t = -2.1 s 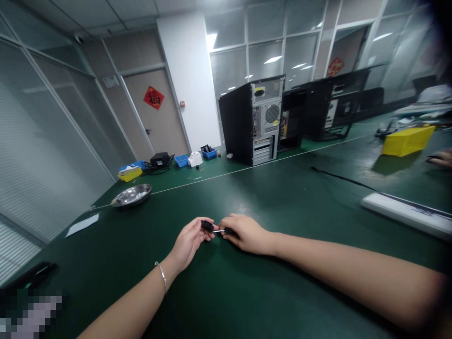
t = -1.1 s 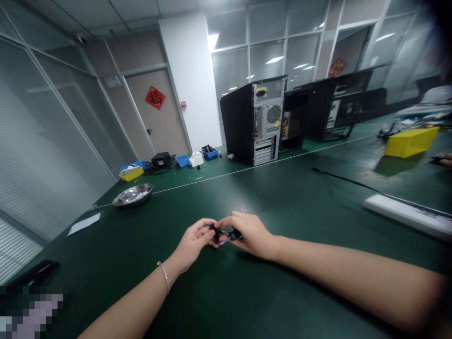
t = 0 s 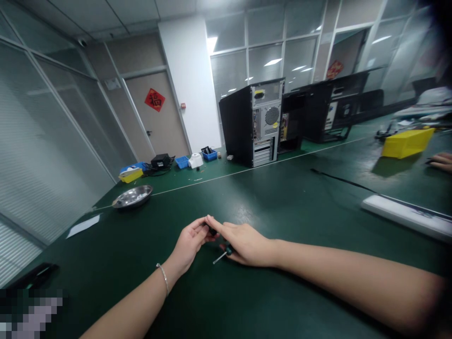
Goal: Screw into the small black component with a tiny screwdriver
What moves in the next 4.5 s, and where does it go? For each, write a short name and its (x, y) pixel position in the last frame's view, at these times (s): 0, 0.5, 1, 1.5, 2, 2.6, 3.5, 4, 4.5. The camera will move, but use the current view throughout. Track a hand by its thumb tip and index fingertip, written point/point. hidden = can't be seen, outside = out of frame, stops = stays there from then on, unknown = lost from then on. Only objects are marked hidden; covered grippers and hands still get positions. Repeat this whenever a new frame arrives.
small black component: (212, 232) (209, 226) (206, 225) (205, 225) (205, 229) (208, 228) (210, 230) (204, 222) (207, 228)
tiny black and green screwdriver: (227, 252) (230, 240) (230, 240) (233, 230) (232, 230) stops
right hand: (227, 251)/(209, 217) (228, 242)/(212, 212) (229, 243)/(210, 218) (228, 235)/(213, 220) (221, 234)/(215, 225) (220, 227)/(220, 233) (219, 232)/(218, 237) (220, 227)/(220, 232) (221, 229)/(220, 233)

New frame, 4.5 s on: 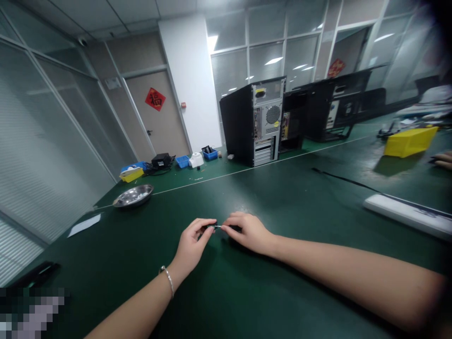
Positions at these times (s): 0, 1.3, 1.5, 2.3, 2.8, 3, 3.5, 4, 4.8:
small black component: (208, 227) (218, 249) (218, 251) (212, 238) (214, 230) (217, 233) (218, 235) (218, 235) (212, 229)
tiny black and green screwdriver: (231, 227) (233, 224) (233, 224) (230, 242) (235, 223) (236, 226) (235, 232) (234, 232) (231, 239)
tiny green circuit board: hidden hidden (226, 251) (225, 237) (223, 229) (222, 231) (221, 234) (221, 234) hidden
left hand: (214, 228)/(217, 222) (223, 237)/(221, 247) (225, 241)/(225, 245) (219, 246)/(219, 234) (221, 237)/(216, 226) (226, 245)/(217, 228) (229, 249)/(219, 233) (228, 247)/(220, 232) (215, 228)/(214, 220)
right hand: (223, 227)/(222, 232) (223, 223)/(222, 229) (223, 224)/(222, 230) (230, 256)/(228, 244) (226, 235)/(227, 226) (225, 237)/(228, 228) (222, 241)/(228, 232) (223, 239)/(228, 233) (231, 240)/(213, 227)

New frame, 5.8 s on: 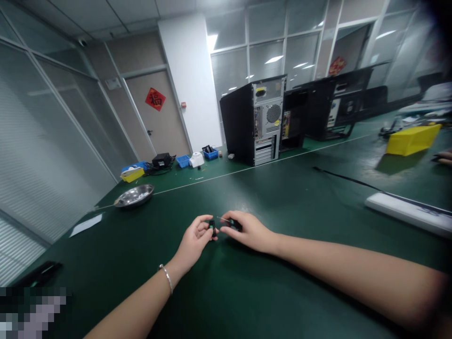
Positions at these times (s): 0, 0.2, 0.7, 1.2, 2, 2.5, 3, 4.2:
right hand: (222, 230)/(222, 226) (223, 222)/(223, 228) (223, 225)/(224, 231) stops

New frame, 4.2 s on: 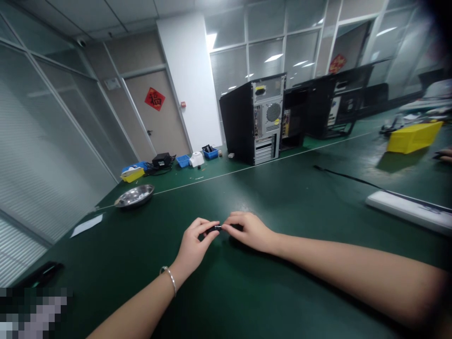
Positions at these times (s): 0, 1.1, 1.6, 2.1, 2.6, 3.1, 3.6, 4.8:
tiny black and green screwdriver: (233, 227) outside outside (221, 225) (222, 224) (223, 228) (223, 227) (222, 222)
tiny green circuit board: hidden hidden outside (211, 227) (211, 223) (209, 225) (209, 226) (204, 228)
left hand: (218, 231)/(221, 224) (213, 234)/(215, 229) (214, 236)/(215, 229) (211, 231)/(210, 224) (206, 224)/(209, 216) (209, 225)/(211, 215) (210, 225)/(211, 219) (205, 220)/(211, 218)
right hand: (224, 227)/(223, 233) outside outside (213, 229)/(208, 224) (216, 226)/(208, 221) (217, 230)/(207, 225) (214, 229)/(206, 224) (212, 229)/(211, 220)

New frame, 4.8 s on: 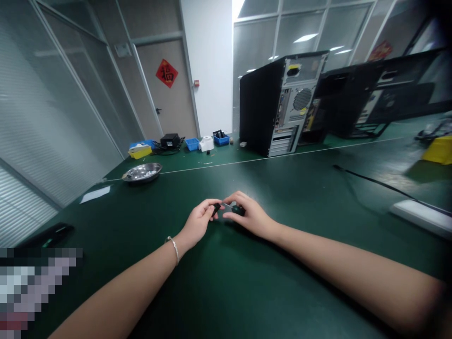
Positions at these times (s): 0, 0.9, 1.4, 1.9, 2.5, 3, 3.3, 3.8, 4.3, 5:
small black component: (215, 209) (217, 220) (216, 215) (219, 218) (221, 227) (228, 234) (226, 232) (224, 230) (221, 230) (219, 223)
tiny black and green screwdriver: (235, 208) (244, 212) (243, 208) (248, 202) (249, 206) (249, 209) (250, 206) (251, 202) (254, 205) (256, 201)
tiny green circuit board: (215, 212) hidden hidden (222, 217) (226, 226) (231, 233) (229, 231) (226, 229) (224, 229) hidden
left hand: (217, 204)/(223, 203) (226, 219)/(232, 214) (223, 215)/(225, 209) (228, 220)/(230, 217) (232, 230)/(233, 226) (237, 236)/(239, 231) (230, 233)/(236, 234) (234, 234)/(233, 228) (233, 234)/(232, 227) (229, 224)/(230, 223)
right hand: (224, 214)/(223, 205) (232, 209)/(229, 215) (231, 202)/(231, 214) (240, 204)/(235, 205) (237, 202)/(236, 212) (239, 204)/(236, 213) (245, 208)/(239, 211) (239, 198)/(238, 209) (240, 197)/(239, 209) (245, 195)/(243, 206)

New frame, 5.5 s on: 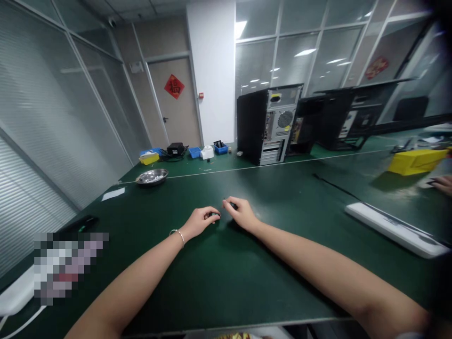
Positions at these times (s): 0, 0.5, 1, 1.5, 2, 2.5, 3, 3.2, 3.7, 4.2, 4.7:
small black component: (213, 216) (213, 216) (211, 216) (212, 216) (212, 216) (211, 211) (206, 205) (208, 207) (208, 208) (210, 210) (205, 203)
tiny black and green screwdriver: (232, 204) (231, 203) (230, 204) (230, 205) (230, 206) (227, 208) stops
tiny green circuit board: hidden (214, 216) (212, 216) (213, 216) (214, 216) (212, 212) (208, 205) (209, 207) (209, 208) hidden hidden
left hand: (220, 216)/(221, 216) (220, 217)/(221, 216) (220, 218)/(222, 216) (220, 219)/(222, 217) (221, 221)/(222, 217) (218, 217)/(219, 211) (212, 209)/(211, 202) (213, 210)/(212, 203) (214, 211)/(213, 204) (212, 211)/(214, 206) (210, 207)/(206, 200)
right hand: (224, 202)/(223, 210) (223, 200)/(222, 208) (222, 201)/(222, 209) (221, 203)/(222, 210) (220, 203)/(221, 210) (220, 206)/(219, 212) stops

